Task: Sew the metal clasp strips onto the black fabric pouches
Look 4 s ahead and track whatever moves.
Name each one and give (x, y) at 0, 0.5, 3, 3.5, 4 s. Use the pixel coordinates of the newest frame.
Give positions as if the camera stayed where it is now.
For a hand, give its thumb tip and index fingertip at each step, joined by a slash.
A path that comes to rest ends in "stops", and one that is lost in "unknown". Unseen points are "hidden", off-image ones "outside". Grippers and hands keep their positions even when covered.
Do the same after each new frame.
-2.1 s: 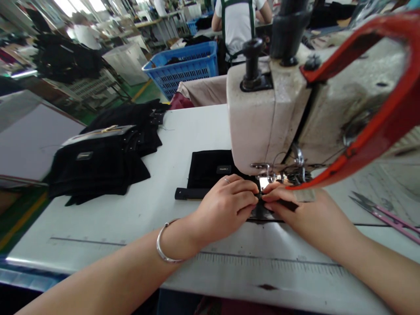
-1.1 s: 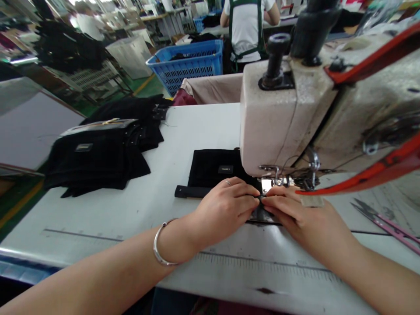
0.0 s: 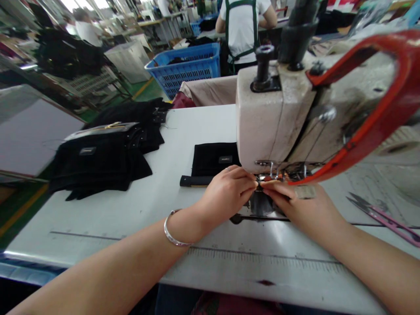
black fabric pouch with clasp strip: (217, 163) (217, 161) hidden outside outside
right hand: (272, 190)/(261, 188) (269, 189)/(262, 188) (288, 211)/(277, 192) unknown

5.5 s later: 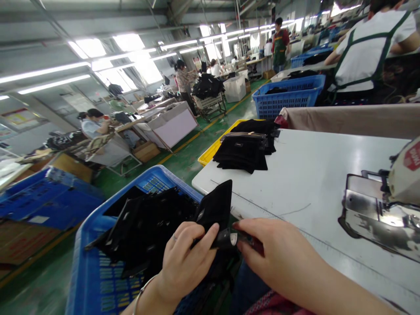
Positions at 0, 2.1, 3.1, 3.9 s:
black fabric pouch with clasp strip: (239, 151) (269, 136) (379, 302) (378, 305)
left hand: (210, 235)/(218, 227) (277, 158)/(286, 150) (403, 270)/(382, 251) (387, 263)/(374, 249)

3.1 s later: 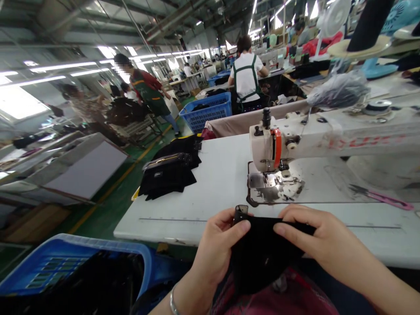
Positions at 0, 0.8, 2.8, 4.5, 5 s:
black fabric pouch with clasp strip: (266, 249) (265, 246) (236, 206) (243, 189) (242, 188)
left hand: (253, 223)/(250, 216) (251, 223)/(249, 216) (254, 190)/(260, 188) (262, 190)/(270, 186) (262, 189)/(269, 185)
right hand: (273, 228)/(283, 242) (274, 229)/(293, 240) (291, 209)/(272, 204) unknown

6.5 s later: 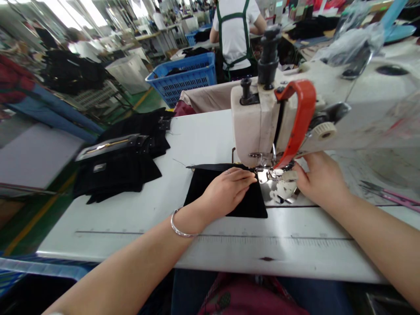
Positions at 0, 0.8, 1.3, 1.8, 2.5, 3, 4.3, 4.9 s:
black fabric pouch with clasp strip: (224, 191) (223, 188) (221, 189) (222, 174) (225, 173) (225, 173) (221, 156) (209, 171)
left hand: (249, 186)/(259, 181) (262, 222)/(262, 203) (258, 208)/(267, 197) (251, 191)/(260, 187) (258, 198)/(263, 200) (256, 202)/(262, 202) (248, 173)/(255, 177) (247, 176)/(254, 178)
right hand: (289, 163)/(286, 158) (274, 193)/(277, 191) (267, 217)/(260, 217) (265, 207)/(257, 203) (272, 206)/(264, 204) (272, 205)/(261, 202) (267, 193)/(259, 184) (268, 196)/(259, 187)

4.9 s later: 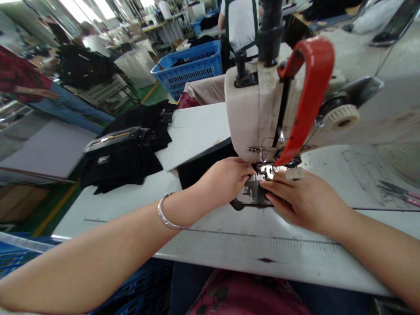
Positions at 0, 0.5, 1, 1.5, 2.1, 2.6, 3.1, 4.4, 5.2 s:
black fabric pouch with clasp strip: (209, 166) (236, 223) (241, 223) (239, 216) (238, 218) (243, 224) (242, 216) stops
left hand: (249, 172)/(256, 175) (246, 189)/(260, 180) (251, 201)/(261, 184) (257, 265)/(270, 260) (210, 224)/(222, 220) (222, 229)/(235, 227) (265, 275)/(272, 270) (267, 278)/(285, 282) (275, 284)/(284, 281)
right hand: (270, 195)/(261, 184) (275, 199)/(260, 193) (283, 226)/(275, 226) (284, 274)/(275, 264) (257, 219)/(259, 202) (249, 234)/(253, 228) (292, 286)/(281, 275) (292, 292)/(283, 286) (289, 286)/(286, 281)

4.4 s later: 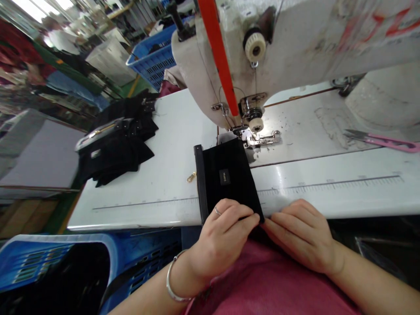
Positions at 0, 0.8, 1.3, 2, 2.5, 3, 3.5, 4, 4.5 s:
black fabric pouch with clasp strip: (227, 180) (228, 180) (225, 178) (227, 188) (221, 161) (218, 147) (212, 130) (208, 119) (206, 119)
left hand: (249, 221)/(263, 220) (255, 224)/(262, 220) (253, 217)/(258, 211) (244, 172)/(249, 157) (246, 192)/(247, 173) (236, 181)/(242, 181) (235, 159)/(241, 160) (233, 143)/(236, 145) (232, 140)/(236, 145)
right hand: (271, 229)/(263, 225) (270, 226)/(264, 221) (278, 229)/(259, 223) (270, 223)/(254, 224) (256, 203)/(247, 204) (256, 185)/(245, 182) (248, 168)/(242, 161) (246, 162)/(240, 155) (246, 162)/(241, 156)

